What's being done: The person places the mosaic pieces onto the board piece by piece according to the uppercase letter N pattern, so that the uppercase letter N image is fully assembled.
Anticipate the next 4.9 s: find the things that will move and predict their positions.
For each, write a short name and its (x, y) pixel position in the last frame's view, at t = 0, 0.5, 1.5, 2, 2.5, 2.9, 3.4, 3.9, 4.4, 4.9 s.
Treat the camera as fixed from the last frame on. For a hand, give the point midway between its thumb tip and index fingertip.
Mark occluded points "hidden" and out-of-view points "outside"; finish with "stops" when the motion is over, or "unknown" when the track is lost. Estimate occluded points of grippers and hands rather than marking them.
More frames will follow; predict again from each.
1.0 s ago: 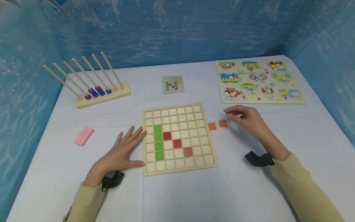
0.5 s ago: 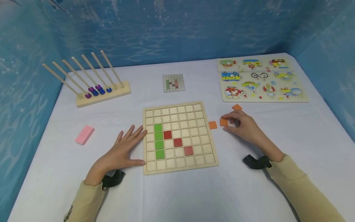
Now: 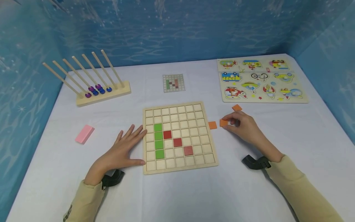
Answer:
orange square mosaic tile: (224, 123) (211, 121) (187, 140) stops
orange square mosaic tile: (212, 125) (212, 125) (212, 125) (212, 125) (212, 125) (213, 125) (213, 125) (200, 123) (185, 129) (185, 133)
right hand: (229, 124) (216, 123) (192, 141) (196, 134) (219, 123) (217, 126) (218, 125) (204, 124) (189, 131) (188, 133)

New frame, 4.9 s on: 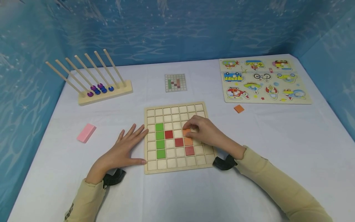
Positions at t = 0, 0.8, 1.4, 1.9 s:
orange square mosaic tile: (239, 109) (239, 109) (236, 110) (225, 109)
right hand: (190, 133) (251, 108) (241, 110) (229, 110)

